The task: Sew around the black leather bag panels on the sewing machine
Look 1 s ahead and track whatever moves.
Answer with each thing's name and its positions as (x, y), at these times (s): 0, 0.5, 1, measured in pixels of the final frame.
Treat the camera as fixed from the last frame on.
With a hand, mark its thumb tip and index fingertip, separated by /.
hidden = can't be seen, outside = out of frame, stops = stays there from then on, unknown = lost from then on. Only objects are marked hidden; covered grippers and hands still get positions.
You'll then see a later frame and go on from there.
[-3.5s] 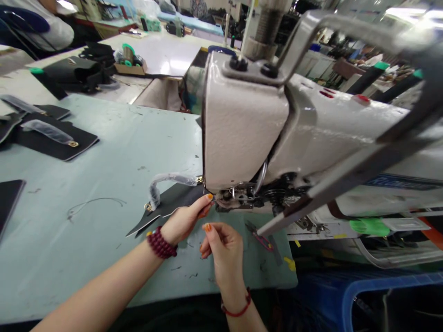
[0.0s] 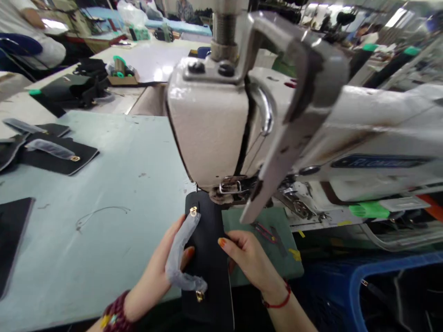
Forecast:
black leather bag panel with plastic-wrapped handle: (206, 258) (208, 268) (210, 270)
left hand: (189, 239)/(187, 214) (213, 222)/(215, 222) unknown

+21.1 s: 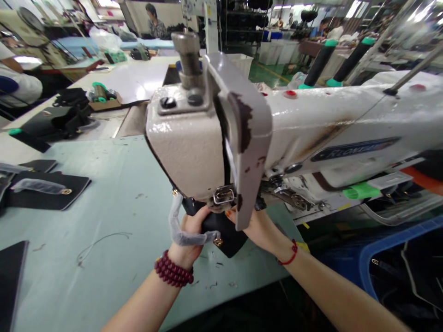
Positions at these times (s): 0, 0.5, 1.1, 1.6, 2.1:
black leather bag panel with plastic-wrapped handle: (213, 221) (209, 222) (202, 224) (201, 222) (200, 218)
right hand: (227, 213)/(228, 221) (221, 216)/(221, 228) (217, 224)/(221, 239) (221, 239)/(216, 250) (224, 244)/(224, 254)

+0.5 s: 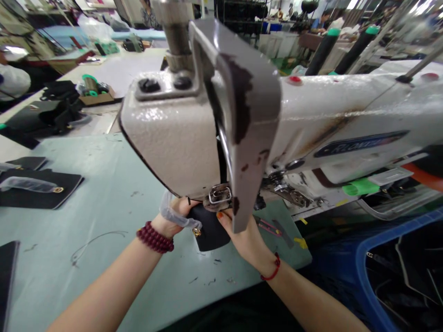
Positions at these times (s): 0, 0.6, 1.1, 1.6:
black leather bag panel with plastic-wrapped handle: (206, 219) (199, 222) (197, 220) (196, 216)
right hand: (219, 213)/(218, 226) (214, 222)/(219, 237) (218, 237)/(214, 248) (221, 242)/(221, 252)

